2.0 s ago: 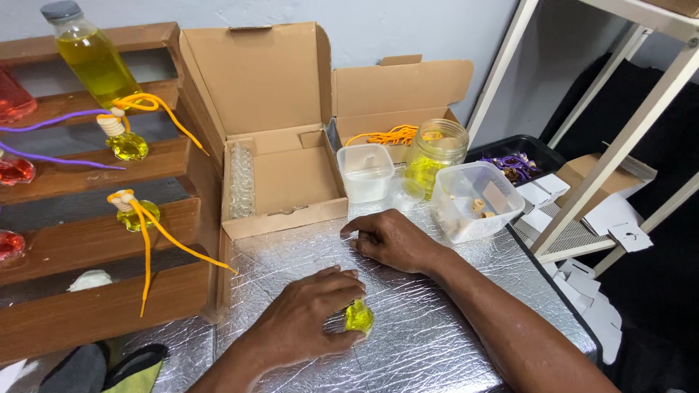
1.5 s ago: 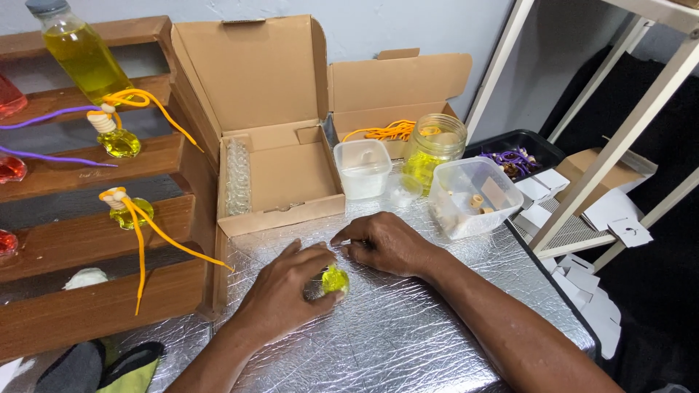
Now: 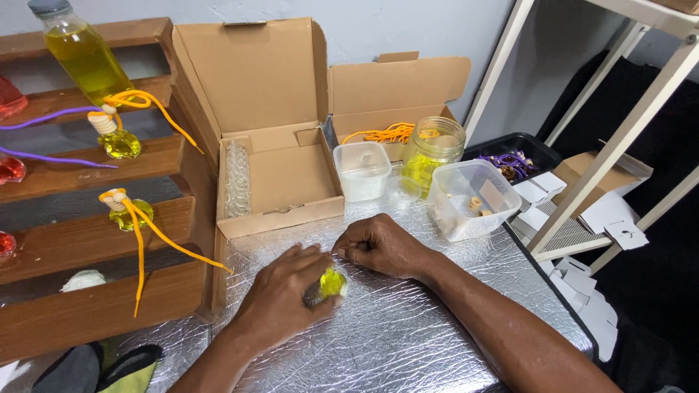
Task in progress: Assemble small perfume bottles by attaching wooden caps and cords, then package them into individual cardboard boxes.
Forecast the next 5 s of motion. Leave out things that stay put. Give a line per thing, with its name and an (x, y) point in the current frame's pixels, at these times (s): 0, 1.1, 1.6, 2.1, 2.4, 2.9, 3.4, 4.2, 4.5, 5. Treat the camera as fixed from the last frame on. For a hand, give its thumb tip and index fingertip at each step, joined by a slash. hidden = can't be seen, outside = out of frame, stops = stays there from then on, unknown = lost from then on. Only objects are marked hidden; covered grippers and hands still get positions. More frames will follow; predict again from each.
small glass bottle of yellow perfume: (332, 283) (326, 280) (352, 323) (350, 324) (350, 321) (344, 290) (334, 286) (339, 299) (335, 292) (324, 280)
left hand: (341, 304)/(334, 260) (337, 300)/(327, 256) (358, 344)/(357, 308) (354, 344)/(360, 311) (361, 354)/(369, 327) (338, 290)/(345, 273) (339, 307)/(346, 272) (340, 321)/(348, 276) (346, 313)/(337, 272) (335, 297)/(323, 258)

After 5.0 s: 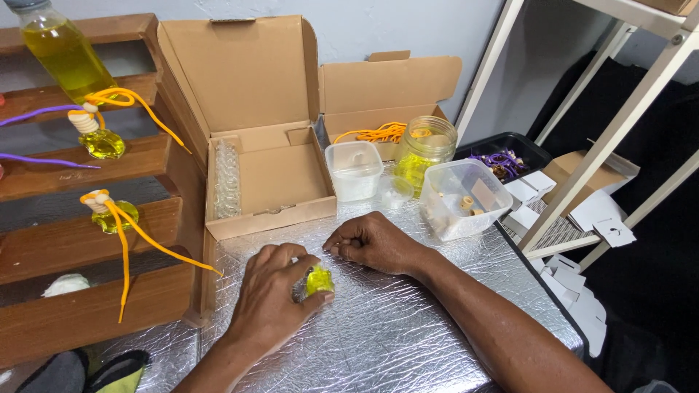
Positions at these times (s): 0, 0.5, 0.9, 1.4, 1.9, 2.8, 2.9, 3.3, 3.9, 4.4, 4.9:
small glass bottle of yellow perfume: (319, 282) (342, 304) (323, 282) (319, 282) (318, 277) (324, 306) (324, 306) (324, 306) (324, 306) (324, 307) (302, 265)
left hand: (330, 298)/(318, 259) (353, 328)/(344, 282) (338, 309)/(329, 268) (333, 303)/(323, 265) (330, 293)/(318, 237) unknown
right hand: (338, 252)/(323, 249) (336, 252)/(324, 251) (338, 251)/(323, 249) (338, 251)/(324, 249) (332, 251)/(323, 249) (329, 253)/(322, 251) (329, 252)/(323, 250) (330, 251)/(323, 249) (331, 253)/(319, 251) (333, 252)/(318, 250) (316, 261)/(307, 253)

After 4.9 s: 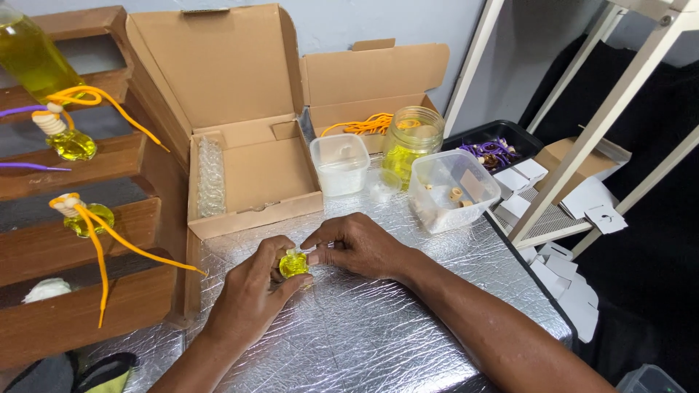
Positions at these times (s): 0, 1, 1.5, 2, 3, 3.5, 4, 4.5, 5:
small glass bottle of yellow perfume: (293, 263) (305, 251) (300, 237) (295, 238) (283, 249) stops
wooden bottle cap: hidden hidden hidden hidden (389, 228) (328, 289) stops
left hand: (309, 285)/(290, 253) (292, 266)/(281, 224) (296, 246)/(288, 226) (296, 247)/(289, 225) (337, 289)/(325, 259) (334, 300)/(329, 287) (355, 321)/(357, 304) (352, 318)/(349, 303) (333, 297)/(336, 290)
right hand: (307, 259)/(298, 250) (307, 250)/(313, 245) (324, 239)/(302, 212) (447, 156)/(440, 156) (391, 233)/(382, 228) (333, 293)/(339, 298) (358, 125)/(346, 133) (357, 138)/(353, 140) (353, 98)/(351, 100)

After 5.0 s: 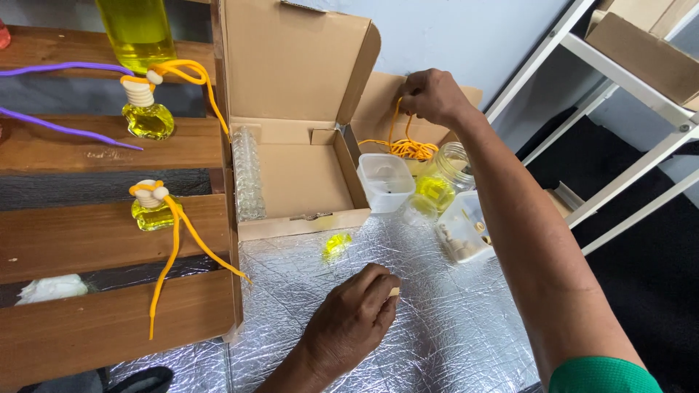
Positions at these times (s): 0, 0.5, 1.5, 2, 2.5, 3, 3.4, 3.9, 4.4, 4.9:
wooden bottle cap: (394, 291) (380, 284) (382, 275) (374, 265) (371, 269) (373, 269) (373, 268) (374, 274) (375, 271) (371, 276)
orange cord: (394, 118) (529, 95) (412, 246) (461, 321) (438, 236) (433, 238) (425, 239) (416, 245) (406, 243) (399, 251)
left hand: (395, 298)/(400, 290) (384, 294)/(388, 275) (385, 287)/(384, 269) (377, 275)/(376, 247) (374, 281)/(374, 254) (377, 282)/(374, 248) (377, 277)/(368, 241) (378, 285)/(366, 238) (382, 282)/(367, 249) (377, 285)/(371, 266)
right hand: (408, 105)/(404, 107) outside/(583, 13) (387, 305)/(376, 299) (406, 256)/(400, 250) (409, 265)/(402, 264) (400, 272)/(390, 262) (396, 270)/(392, 262) (389, 273)/(388, 271) (391, 271)/(384, 265) (390, 273)/(384, 273)

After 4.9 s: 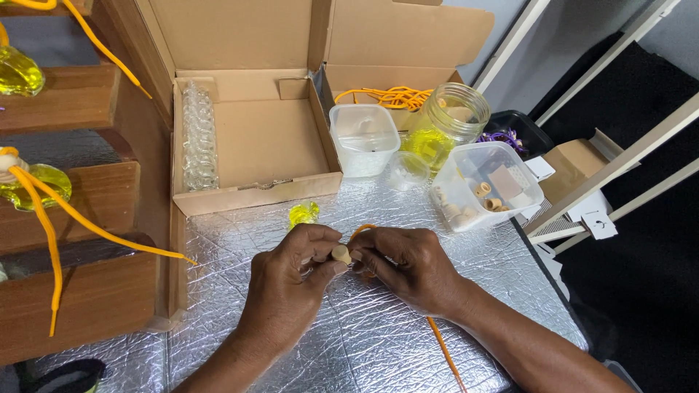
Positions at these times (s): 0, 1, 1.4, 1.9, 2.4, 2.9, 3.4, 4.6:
orange cord: (367, 227) (432, 315) (434, 320) (428, 310) (366, 274) (365, 275) (361, 274) (357, 285)
left hand: (347, 264)/(340, 244) (340, 255)/(347, 231) (346, 262)/(347, 239) (341, 258)/(345, 229) (342, 261)/(339, 228) (341, 261)/(338, 226) (345, 264)/(340, 234) (346, 266)/(343, 250)
right hand: (356, 252)/(351, 251) (355, 247)/(352, 244) (360, 252)/(356, 247) (357, 246)/(352, 242) (359, 248)/(348, 239) (359, 243)/(350, 235) (361, 248)/(359, 250) (354, 257)/(357, 263)

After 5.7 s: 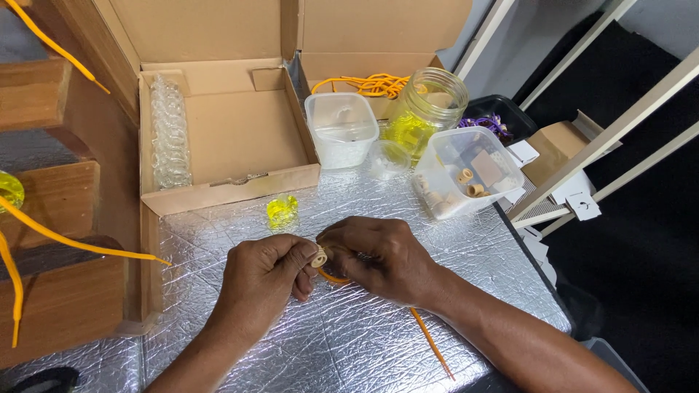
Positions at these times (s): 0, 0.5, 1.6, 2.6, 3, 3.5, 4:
wooden bottle cap: (318, 258) (317, 261) (317, 255) (315, 255) (311, 244) (313, 249) (316, 251)
orange cord: (339, 281) (336, 283) (329, 286) (338, 301) stops
left hand: (315, 246)/(324, 262) (315, 250)/(324, 260) (314, 241)/(318, 266) (312, 248)/(320, 257) (305, 242)/(322, 230) (313, 248)/(320, 231) (318, 250)/(324, 242)
right hand: (331, 250)/(319, 245) (329, 252)/(322, 251) (330, 260)/(330, 253) (334, 258)/(328, 255) (349, 240)/(341, 242) (342, 241)/(335, 245) (339, 246)/(334, 250)

